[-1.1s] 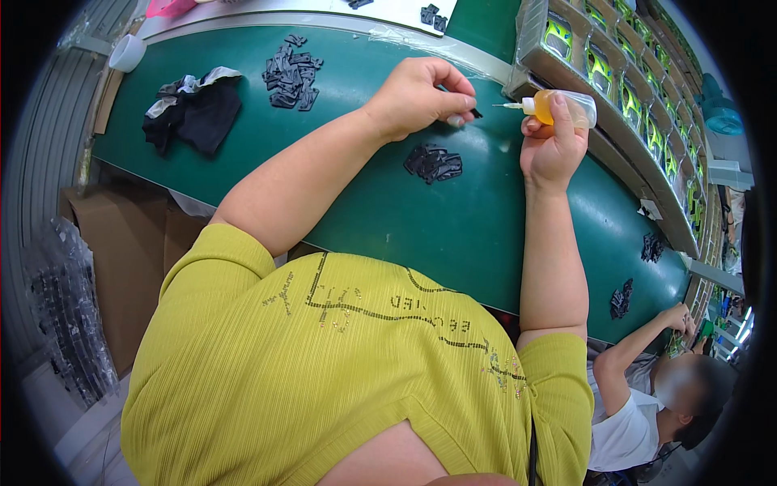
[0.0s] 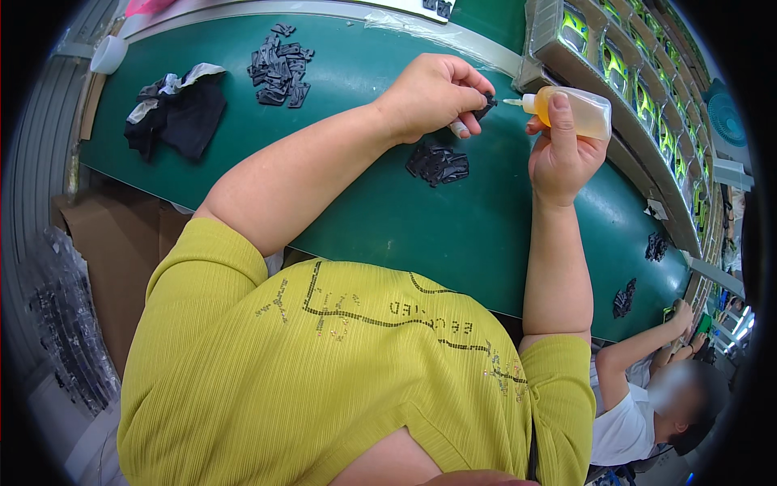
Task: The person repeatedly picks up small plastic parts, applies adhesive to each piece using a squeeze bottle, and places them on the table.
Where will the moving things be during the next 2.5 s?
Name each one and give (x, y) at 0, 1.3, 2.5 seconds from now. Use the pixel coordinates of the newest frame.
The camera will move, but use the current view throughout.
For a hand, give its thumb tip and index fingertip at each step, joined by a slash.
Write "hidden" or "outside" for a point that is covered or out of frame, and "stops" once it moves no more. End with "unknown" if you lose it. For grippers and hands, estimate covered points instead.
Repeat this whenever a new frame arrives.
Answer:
left hand: (485, 100)/(489, 95) (484, 103)/(486, 97) (442, 21)/(437, 17)

